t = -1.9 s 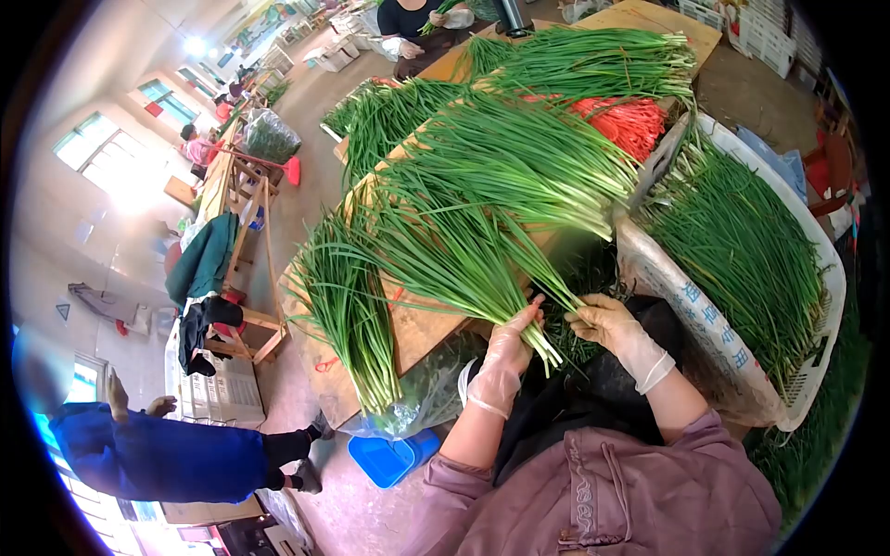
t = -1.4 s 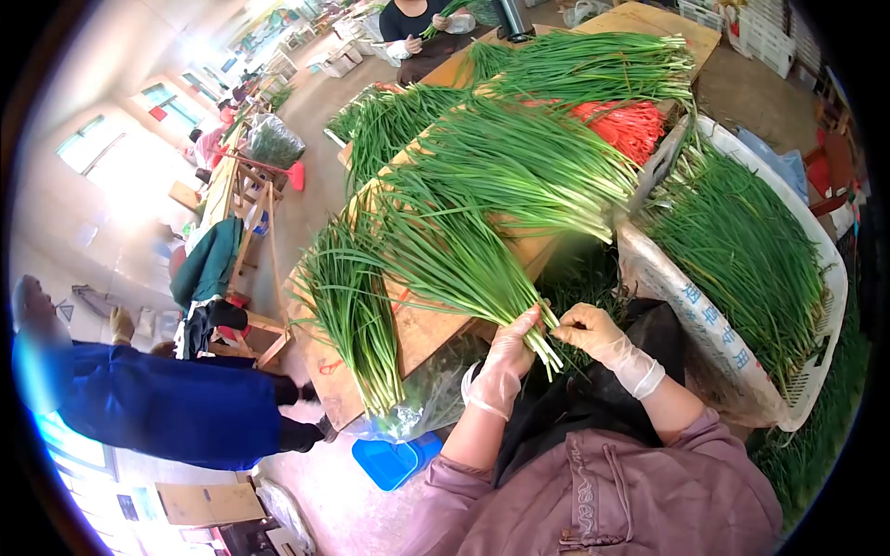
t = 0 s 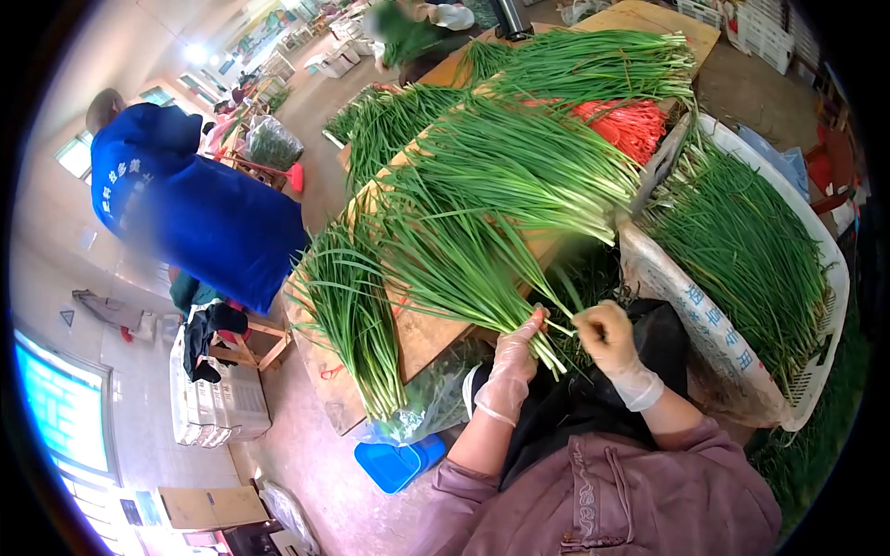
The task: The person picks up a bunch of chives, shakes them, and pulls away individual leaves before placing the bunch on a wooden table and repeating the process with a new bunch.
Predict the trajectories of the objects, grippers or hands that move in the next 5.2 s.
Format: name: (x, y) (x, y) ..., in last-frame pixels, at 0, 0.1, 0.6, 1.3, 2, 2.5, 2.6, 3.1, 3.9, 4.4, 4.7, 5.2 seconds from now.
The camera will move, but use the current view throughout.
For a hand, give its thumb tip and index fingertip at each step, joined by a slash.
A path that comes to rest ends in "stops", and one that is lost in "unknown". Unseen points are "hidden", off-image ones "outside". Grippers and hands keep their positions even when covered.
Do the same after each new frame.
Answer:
bunch of green chives: (462, 275) (461, 275) (466, 269) (457, 259) (473, 263) (441, 253) (443, 251) (435, 265) (358, 227) (434, 269) (458, 271) (437, 276)
left hand: (533, 310)/(530, 302) (532, 312)/(527, 303) (525, 303)/(527, 294) (525, 297)/(537, 289) (545, 301)/(545, 295) (508, 282)/(509, 281) (514, 281)/(518, 281) (496, 293)/(505, 291) (414, 286)/(426, 254) (495, 304)/(499, 292) (517, 314)/(519, 305) (494, 305)/(494, 300)
right hand: (605, 316)/(608, 316) (622, 310)/(623, 312) (549, 346)/(546, 338) (559, 313)/(557, 319) (556, 315)/(564, 316) (605, 334)/(616, 330) (605, 275)/(618, 276) (579, 239)/(583, 232) (578, 238)/(577, 224) (606, 241)/(592, 266) (541, 322)/(545, 317) (586, 353)/(594, 350)

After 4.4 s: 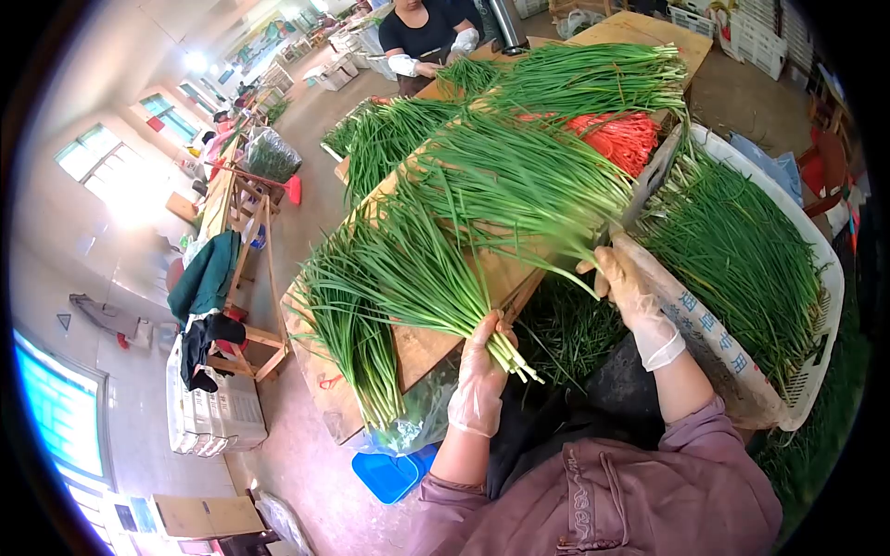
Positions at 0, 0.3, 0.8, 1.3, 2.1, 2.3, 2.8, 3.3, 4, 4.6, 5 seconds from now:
bunch of green chives: (434, 281) (457, 282) (437, 288) (453, 284) (465, 290) (450, 292) (431, 288) (422, 287) (355, 234) (340, 192) (405, 213)
left hand: (493, 313)/(497, 302) (514, 323)/(516, 314) (492, 315)/(492, 310) (513, 324)/(513, 314) (527, 316)/(522, 308) (513, 309)/(507, 304) (466, 328)/(481, 315) (466, 331)/(471, 326) (352, 295)/(391, 248) (357, 264)/(379, 215) (434, 259)/(441, 249)
right hand: (598, 251)/(586, 275) (537, 330)/(541, 326) (581, 360)/(590, 357) (534, 324)/(532, 329) (536, 334)/(550, 328) (559, 338)/(569, 339) (578, 292)/(586, 288) (566, 244)/(576, 234) (477, 263)/(469, 242) (492, 344)/(485, 341) (529, 233)/(522, 230)

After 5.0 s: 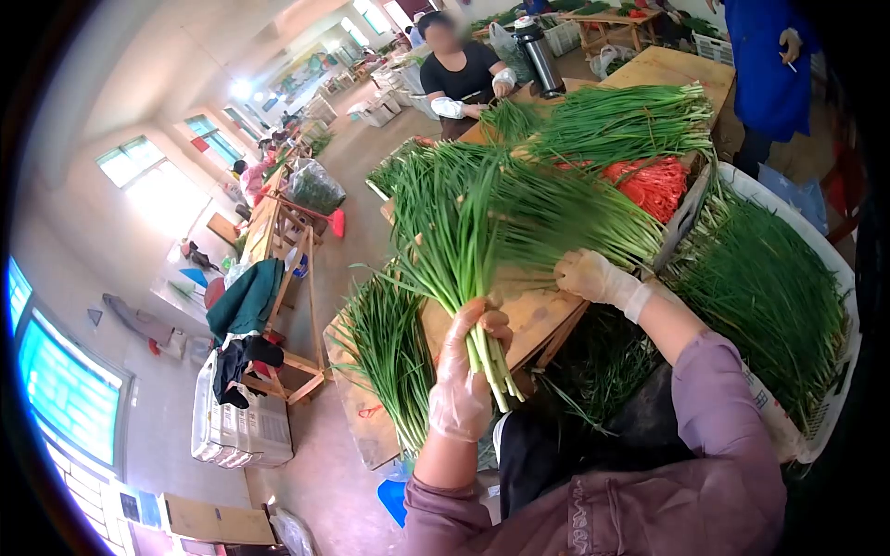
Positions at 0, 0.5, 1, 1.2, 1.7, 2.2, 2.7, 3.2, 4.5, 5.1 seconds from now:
bunch of green chives: (456, 264) (502, 312) (500, 337) (496, 323) (444, 171) (413, 195) (397, 211) (464, 218) (363, 302) (390, 343)
left hand: (480, 306)/(487, 297) (541, 378)/(549, 372) (578, 417)/(588, 400) (502, 401)/(511, 345) (486, 258)/(468, 223) (458, 239)/(444, 228) (443, 240)/(423, 222) (440, 172)/(398, 149) (370, 349)/(305, 322) (431, 382)/(406, 341)
right hand: (566, 281)/(559, 278) (606, 372)/(611, 339) (526, 391)/(515, 382) (528, 401)/(510, 375) (468, 275)/(450, 227) (497, 303)/(477, 248) (491, 325)/(484, 292) (522, 355)/(515, 346) (382, 429)/(384, 399) (414, 428)/(412, 435)

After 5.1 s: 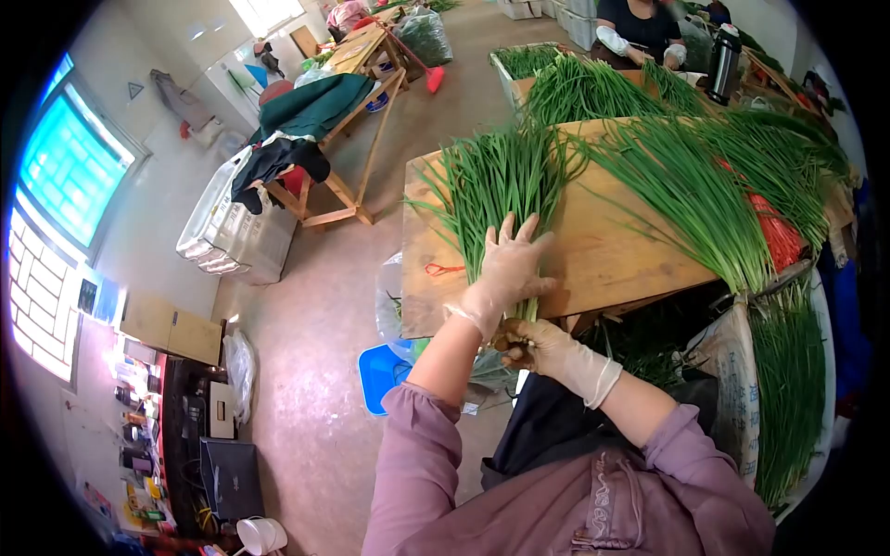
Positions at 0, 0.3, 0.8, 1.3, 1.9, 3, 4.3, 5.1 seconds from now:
smaller bunch of green chives: hidden hidden hidden hidden hidden (667, 226) (646, 263) (645, 265)
left hand: (553, 274)/(550, 215) (557, 276)/(556, 231) (559, 277)/(554, 236) (576, 259)/(564, 219) (557, 278)/(558, 236) (689, 309)/(681, 306) (659, 329)/(657, 326) (659, 316)/(662, 322)
right hand: (511, 316)/(499, 324) (519, 315)/(503, 328) (585, 243)/(587, 230) (595, 253)/(597, 246) (595, 256)/(595, 248) (695, 299)/(699, 286) (716, 310)/(726, 300) (700, 325)/(695, 328)

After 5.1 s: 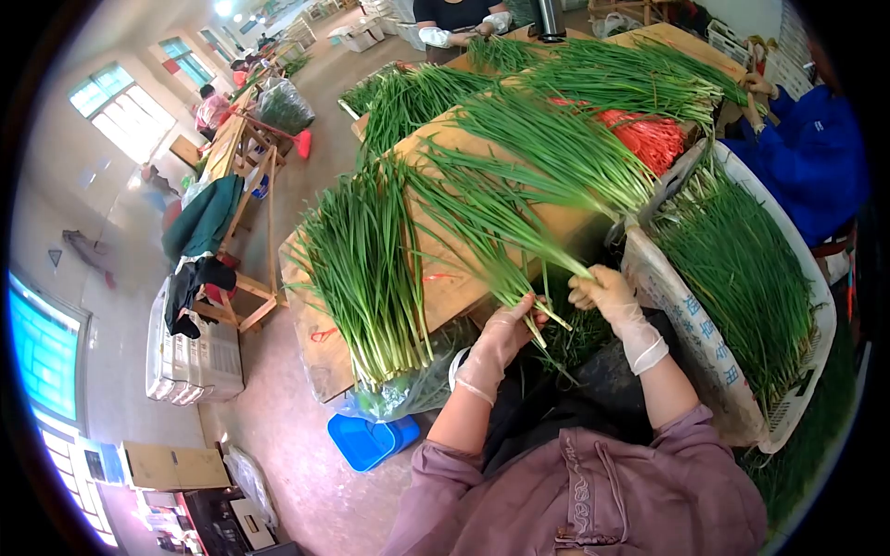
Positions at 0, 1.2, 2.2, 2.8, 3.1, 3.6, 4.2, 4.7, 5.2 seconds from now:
smaller bunch of green chives: (489, 250) (494, 256) (483, 229) (496, 194) (504, 213) (513, 209) (509, 204) (504, 195) (525, 205)
left hand: (528, 290)/(537, 293) (537, 278)/(560, 274) (527, 266)/(535, 268) (525, 217)/(538, 222) (555, 246)/(566, 255) (555, 246)/(558, 245) (555, 248)/(550, 246) (551, 230)/(557, 229) (569, 246)/(564, 244)
right hand: (580, 277)/(578, 281) (547, 306)/(558, 303) (625, 282)/(637, 271) (583, 342)/(586, 350) (613, 216)/(626, 213) (594, 275)/(595, 277) (589, 315)/(601, 319) (601, 215)/(610, 211) (584, 261)/(593, 263)

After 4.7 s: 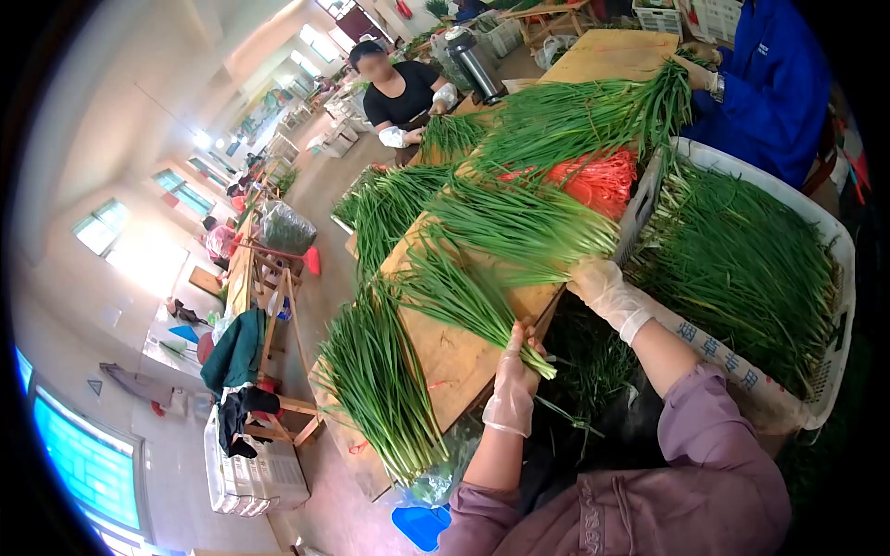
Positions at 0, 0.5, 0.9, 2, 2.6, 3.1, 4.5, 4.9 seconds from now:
smaller bunch of green chives: (470, 303) (490, 306) (418, 301) (400, 228) (432, 253) (439, 267) (312, 218) (456, 276)
left hand: (520, 321)/(529, 315) (540, 330)/(537, 328) (471, 309)/(475, 312) (371, 278)/(419, 243) (433, 267)/(437, 267) (449, 300)/(469, 290) (310, 265)/(317, 253) (506, 307)/(512, 305)
right hand: (571, 283)/(578, 275) (553, 343)/(565, 340) (594, 347)/(605, 336) (497, 372)/(480, 352) (487, 300)/(485, 288) (567, 357)/(555, 352) (659, 258)/(650, 262) (581, 253)/(588, 252)

